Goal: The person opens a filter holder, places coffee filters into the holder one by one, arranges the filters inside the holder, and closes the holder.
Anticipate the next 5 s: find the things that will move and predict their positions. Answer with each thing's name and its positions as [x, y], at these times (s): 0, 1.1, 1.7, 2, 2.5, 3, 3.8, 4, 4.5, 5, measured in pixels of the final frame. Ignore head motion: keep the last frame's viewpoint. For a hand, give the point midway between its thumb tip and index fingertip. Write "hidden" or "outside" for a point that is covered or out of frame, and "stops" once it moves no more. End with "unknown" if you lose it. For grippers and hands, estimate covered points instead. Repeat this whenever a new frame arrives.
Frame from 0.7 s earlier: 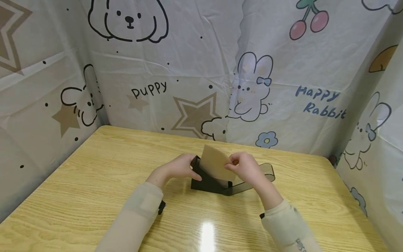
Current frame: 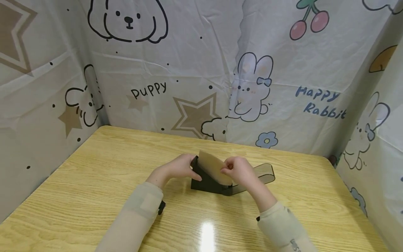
right hand: [218, 171] [215, 176] [215, 177] [216, 178] [221, 170] [240, 172] [252, 171] [250, 170] [237, 168] [228, 177]

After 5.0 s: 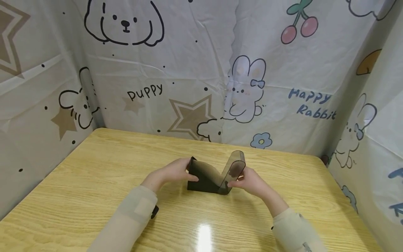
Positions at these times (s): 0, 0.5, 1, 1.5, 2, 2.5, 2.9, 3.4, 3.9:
right hand: [224, 176] [222, 179] [221, 176] [220, 174] [218, 173] [215, 173] stops

